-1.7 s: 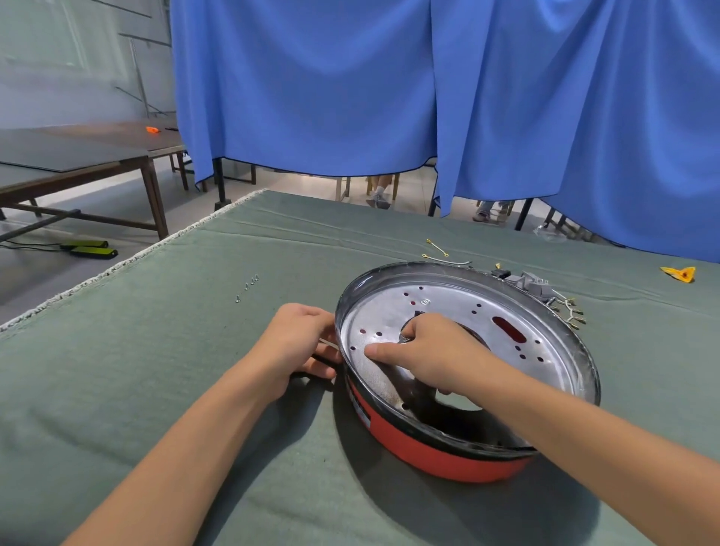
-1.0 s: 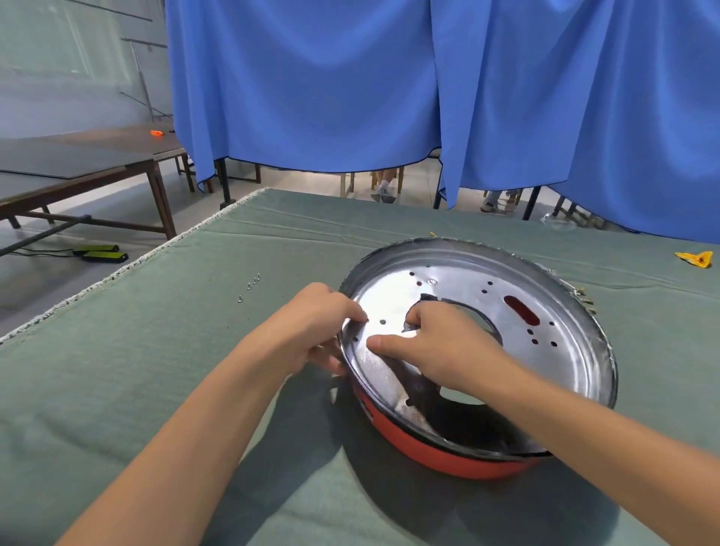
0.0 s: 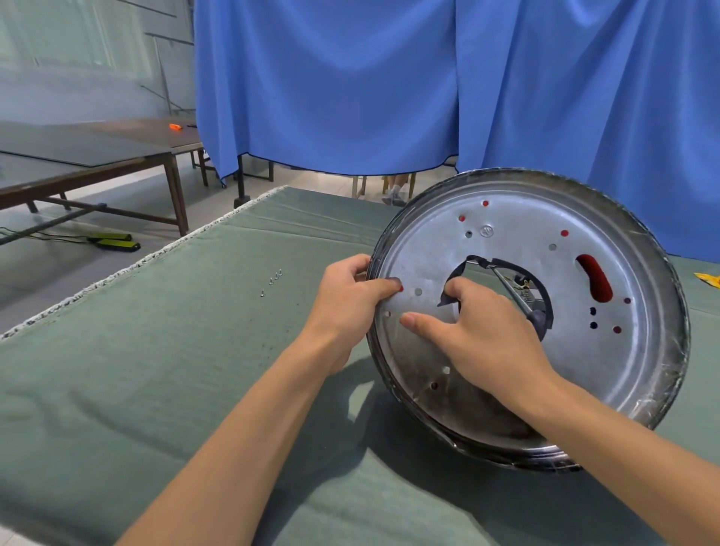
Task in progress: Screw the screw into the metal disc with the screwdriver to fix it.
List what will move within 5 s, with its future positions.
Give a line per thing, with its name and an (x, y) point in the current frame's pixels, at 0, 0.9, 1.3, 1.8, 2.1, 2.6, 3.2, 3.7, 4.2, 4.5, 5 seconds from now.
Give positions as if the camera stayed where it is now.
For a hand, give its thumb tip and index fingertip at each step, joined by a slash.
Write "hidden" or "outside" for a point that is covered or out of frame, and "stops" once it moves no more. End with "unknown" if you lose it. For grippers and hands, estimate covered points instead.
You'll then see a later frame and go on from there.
round metal disc on red base: (529, 319) (543, 316) (548, 313) (549, 326) (553, 325) (567, 319) (561, 318) (553, 312) stops
left hand: (396, 282)/(403, 276) (405, 283)/(399, 282) (416, 283)/(403, 285) (383, 240)/(403, 290) (399, 292)/(397, 295) (404, 288)/(402, 291) (399, 290)/(398, 290) (397, 276)/(407, 273) (394, 280)/(400, 283) (395, 273)/(408, 280) (420, 302)/(399, 295)
right hand: (397, 309)/(429, 301) (409, 313)/(439, 296) (413, 312)/(445, 290) (420, 316)/(450, 297) (425, 320)/(453, 300) (436, 318)/(464, 294) (427, 319)/(456, 292) (421, 316)/(451, 289) (422, 314)/(450, 289) (422, 317)/(449, 291) (422, 320)/(447, 296)

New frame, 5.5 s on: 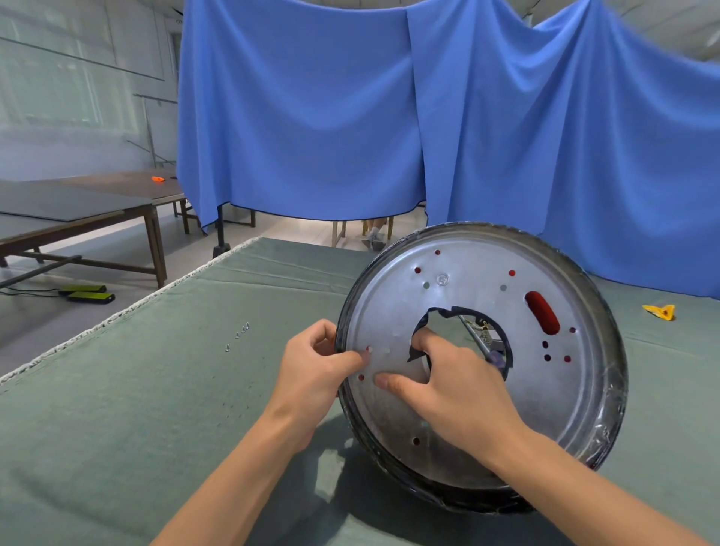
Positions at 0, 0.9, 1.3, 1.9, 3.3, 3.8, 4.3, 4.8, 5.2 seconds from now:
round metal disc on red base: (481, 366) (472, 365) (483, 377) (478, 373) (454, 367) (458, 369) (450, 358) (400, 408) (402, 409)
left hand: (365, 354)/(353, 348) (362, 352)/(349, 345) (369, 357)/(356, 340) (368, 359)/(358, 342) (345, 358)/(341, 345) (343, 358)/(342, 343) (342, 347)/(344, 341) (300, 379)/(299, 371) (301, 379)/(290, 375)
right hand: (370, 371)/(392, 348) (449, 279)/(480, 267) (476, 238)/(511, 236) (469, 239)/(503, 248) (564, 277)/(541, 326) (569, 289)/(543, 307) (544, 276)/(543, 328) (481, 347)/(488, 372) (479, 348)/(492, 378)

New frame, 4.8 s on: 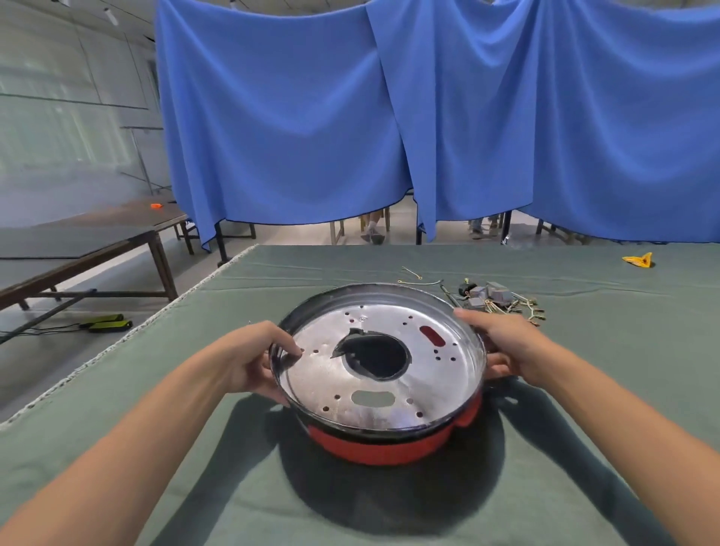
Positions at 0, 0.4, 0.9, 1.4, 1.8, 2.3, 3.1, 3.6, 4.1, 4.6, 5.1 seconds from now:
black and orange screwdriver: (452, 299) (452, 299) (452, 299) (475, 280) (357, 248) (277, 252) (312, 259) (341, 268) (360, 269) (368, 201) (324, 153)
small silver screw: (234, 344) (234, 344) (234, 344) (234, 344) (234, 344) (238, 318) (245, 270) (255, 272) (261, 271) (275, 284) (255, 277)
left hand: (295, 360)/(295, 355) (296, 360)/(288, 359) (298, 330)/(273, 342) (247, 317)/(265, 315) (211, 352)/(216, 337) (235, 333)/(238, 339) (250, 271)/(258, 265) (257, 270)/(267, 263) (260, 268)/(267, 268) (278, 282)/(285, 279) (243, 287)/(262, 296)
right hand: (450, 311)/(458, 331) (449, 312)/(463, 336) (483, 298)/(498, 324) (489, 295)/(493, 317) (386, 273)/(406, 283) (329, 276)/(348, 283) (369, 298)/(372, 289) (386, 308)/(383, 292) (396, 293)/(397, 290) (364, 216)/(371, 230) (342, 160)/(356, 193)

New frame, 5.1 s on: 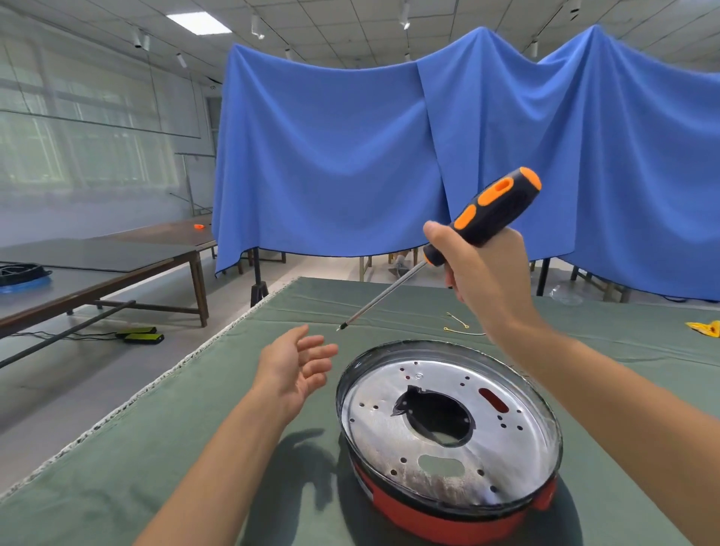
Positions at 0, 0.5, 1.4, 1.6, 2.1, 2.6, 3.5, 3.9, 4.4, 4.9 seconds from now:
black and orange screwdriver: (456, 239) (409, 251) (415, 267) (415, 271) (420, 271) (423, 270) (419, 274) (396, 273) (372, 273) (371, 272)
small silver screw: (338, 330) (355, 384) (355, 405) (356, 404) (361, 404) (365, 404) (357, 404) (355, 405) stops
left hand: (309, 330)/(324, 340) (360, 356)/(368, 363) (351, 372)/(359, 372) (351, 374)/(358, 372) (354, 376)/(361, 373) (357, 372)/(368, 368) (354, 372)/(363, 365) (353, 374)/(362, 368) (352, 373)/(359, 371) (348, 361)/(357, 365)
right hand: (430, 224)/(440, 255) (394, 247)/(408, 271) (400, 259)/(415, 280) (401, 261)/(422, 285) (406, 265)/(417, 286) (409, 267)/(416, 286) (401, 268)/(425, 290) (379, 270)/(410, 285) (349, 275)/(372, 292) (334, 276)/(376, 286)

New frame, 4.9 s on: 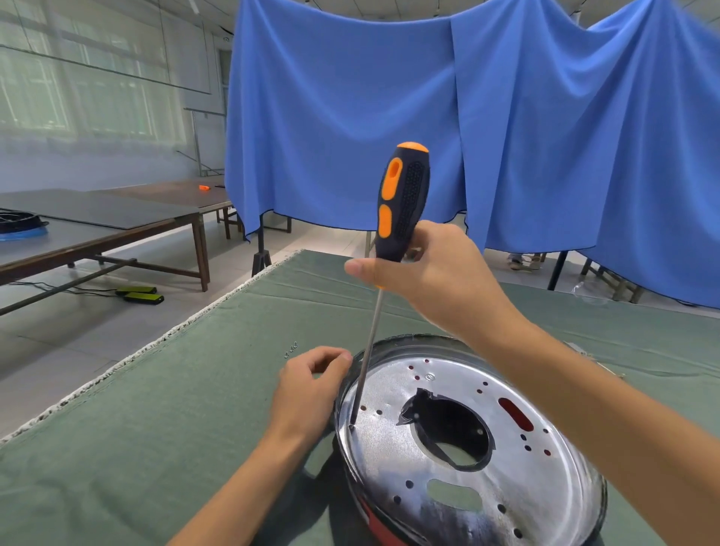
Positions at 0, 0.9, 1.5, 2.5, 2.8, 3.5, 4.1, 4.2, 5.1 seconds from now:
black and orange screwdriver: (389, 256) (371, 263) (383, 264) (372, 263) (375, 264) (379, 265) (374, 267) (371, 269) (366, 267)
left hand: (350, 354)/(361, 360) (377, 359)/(374, 355) (371, 355)/(384, 358) (363, 354)/(375, 353) (372, 362)/(378, 357) (371, 361)/(383, 362) (346, 397)/(371, 387) stops
right hand: (343, 257)/(394, 273) (325, 261)/(363, 249) (350, 224)/(369, 235) (363, 220)/(362, 210) (334, 226)/(379, 214) (361, 226)/(378, 208) (329, 213)/(369, 217) (334, 224)/(357, 214) (333, 249)/(356, 240)

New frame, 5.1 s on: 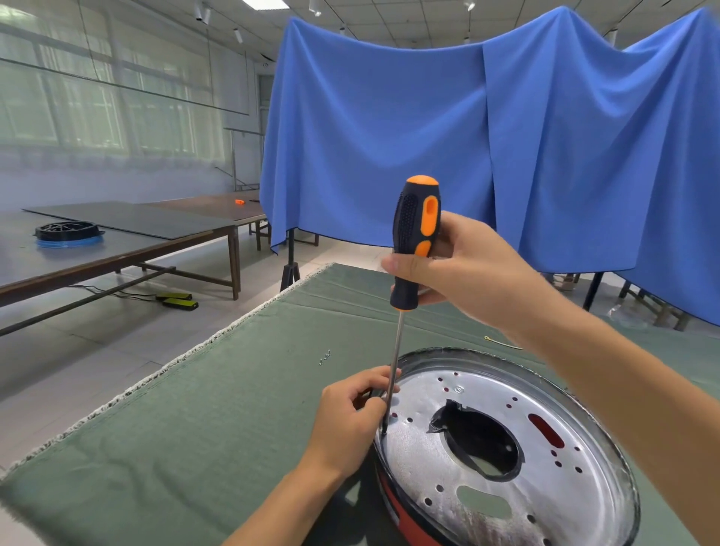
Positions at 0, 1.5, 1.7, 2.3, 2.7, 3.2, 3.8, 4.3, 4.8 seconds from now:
black and orange screwdriver: (407, 283) (411, 276) (415, 278) (442, 227) (482, 232) (474, 294) (473, 307) (462, 310) (465, 307)
small silver screw: (321, 362) (321, 362) (321, 362) (321, 362) (325, 354) (330, 343) (336, 330) stops
left hand: (381, 400)/(405, 397) (377, 400)/(400, 398) (378, 401)/(404, 395) (374, 398)/(400, 392) (349, 337)/(364, 338) (324, 356)/(318, 358) (336, 333)/(342, 332) (334, 335)/(339, 334) (336, 330)/(343, 328)
right hand: (379, 266)/(398, 258) (383, 267)/(404, 272) (389, 275)/(397, 286) (413, 217)/(419, 228) (461, 217)/(464, 233) (456, 289)/(452, 291) (462, 297)/(455, 312) (447, 300)/(444, 315) (453, 296)/(449, 314)

